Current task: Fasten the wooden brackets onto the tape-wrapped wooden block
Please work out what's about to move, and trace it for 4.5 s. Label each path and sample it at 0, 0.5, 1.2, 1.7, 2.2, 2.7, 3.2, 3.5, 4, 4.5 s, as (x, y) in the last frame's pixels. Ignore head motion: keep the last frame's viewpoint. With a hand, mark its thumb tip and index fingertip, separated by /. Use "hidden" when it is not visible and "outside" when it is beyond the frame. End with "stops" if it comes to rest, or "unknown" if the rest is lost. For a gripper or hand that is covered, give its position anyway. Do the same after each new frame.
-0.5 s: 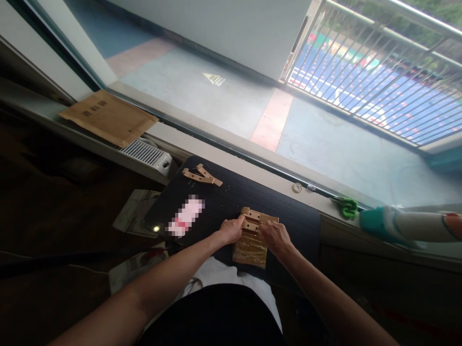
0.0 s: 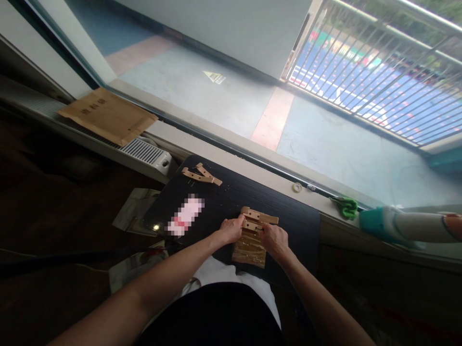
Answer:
tape-wrapped wooden block with brackets: (252, 237) (252, 238) (253, 237) (253, 237) (254, 239) (276, 261) stops
black-handled screwdriver: (262, 230) hidden hidden (264, 231) (268, 234) (288, 256) (285, 250) (282, 249) stops
right hand: (263, 231)/(264, 234) (259, 235)/(261, 234) (265, 231)/(263, 230) (263, 232)/(265, 236) (270, 238)/(267, 233) (292, 257)/(285, 254) (289, 253)/(286, 255) (283, 255)/(283, 253) (285, 248)/(283, 250) (281, 260)/(281, 250)

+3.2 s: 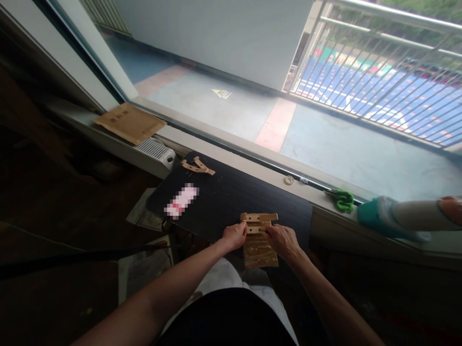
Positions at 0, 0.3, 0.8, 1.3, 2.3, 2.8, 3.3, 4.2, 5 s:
right hand: (269, 233)/(268, 237) (263, 235)/(265, 235) (266, 230)/(265, 233) (262, 240)/(263, 233) (266, 229)/(267, 232) (262, 240)/(264, 234) (263, 235)/(264, 231) (261, 240)/(263, 232) (260, 238)/(263, 232)

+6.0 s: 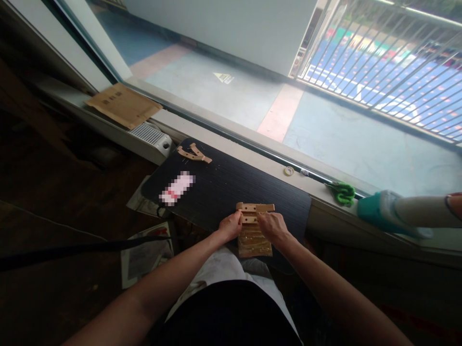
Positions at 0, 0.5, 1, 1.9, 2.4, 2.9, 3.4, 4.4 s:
right hand: (257, 226)/(261, 222) (263, 222)/(262, 223) (266, 220)/(266, 224) (264, 226)/(261, 224) (262, 221)/(262, 224) (261, 220)/(260, 224) (263, 220)/(263, 222) (255, 228)/(257, 220)

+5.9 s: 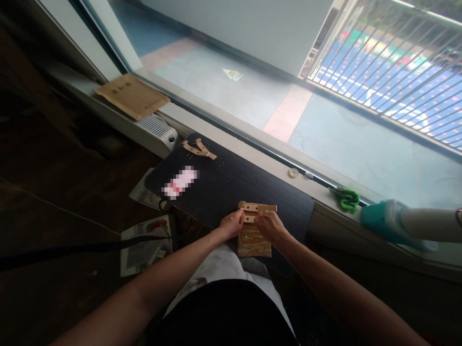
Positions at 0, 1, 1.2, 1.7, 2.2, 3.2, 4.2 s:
right hand: (255, 230)/(257, 222) (258, 223)/(263, 220) (264, 216)/(267, 222) (257, 227)/(261, 221) (258, 227)/(261, 220) (253, 229)/(256, 221) (257, 226)/(261, 221)

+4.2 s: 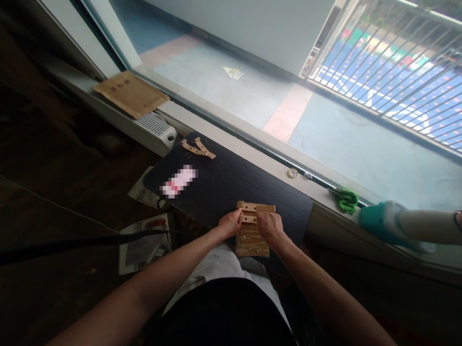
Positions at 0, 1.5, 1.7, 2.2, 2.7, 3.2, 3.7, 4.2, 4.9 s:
tape-wrapped wooden block with brackets: (253, 230) (253, 230) (253, 230) (254, 230) (253, 231) (253, 231) (252, 231) (258, 230) (266, 238)
black-handled screwdriver: hidden hidden hidden hidden (261, 219) (261, 222) (260, 224) (266, 227) (276, 239)
left hand: (240, 217)/(242, 219) (240, 216)/(242, 218) (240, 217)/(242, 218) (240, 217)/(242, 218) (240, 218)/(242, 218) (241, 218)/(243, 218) (244, 223)/(242, 216) (252, 228)/(252, 220) (255, 212)/(248, 215)
right hand: (256, 227)/(259, 222) (253, 229)/(256, 222) (257, 226)/(262, 222) (252, 229)/(255, 222) (260, 220)/(264, 220) (253, 226)/(257, 220) (261, 224)/(260, 229) (266, 228)/(263, 227) (275, 240)/(271, 236)

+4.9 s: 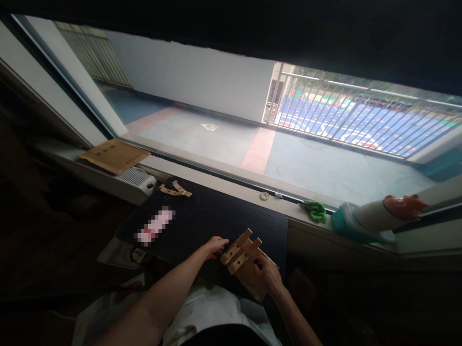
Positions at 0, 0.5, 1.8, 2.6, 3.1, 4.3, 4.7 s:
tape-wrapped wooden block with brackets: (248, 264) (251, 261) (210, 187) (203, 196) (199, 195) (194, 182) (190, 183)
black-handled screwdriver: (258, 263) (261, 270) (205, 205) (205, 199) (211, 207) (196, 187) (204, 192)
left hand: (234, 239)/(229, 244) (242, 261)/(237, 253) (192, 192)/(194, 181) (189, 200)/(185, 185) (189, 202)/(182, 184) (183, 187)/(175, 173) (181, 191)/(172, 176)
right hand: (257, 264)/(253, 261) (257, 269)/(255, 272) (195, 217)/(202, 204) (215, 209)/(205, 203) (211, 208)/(205, 205) (203, 199)/(194, 194) (200, 195)/(199, 189)

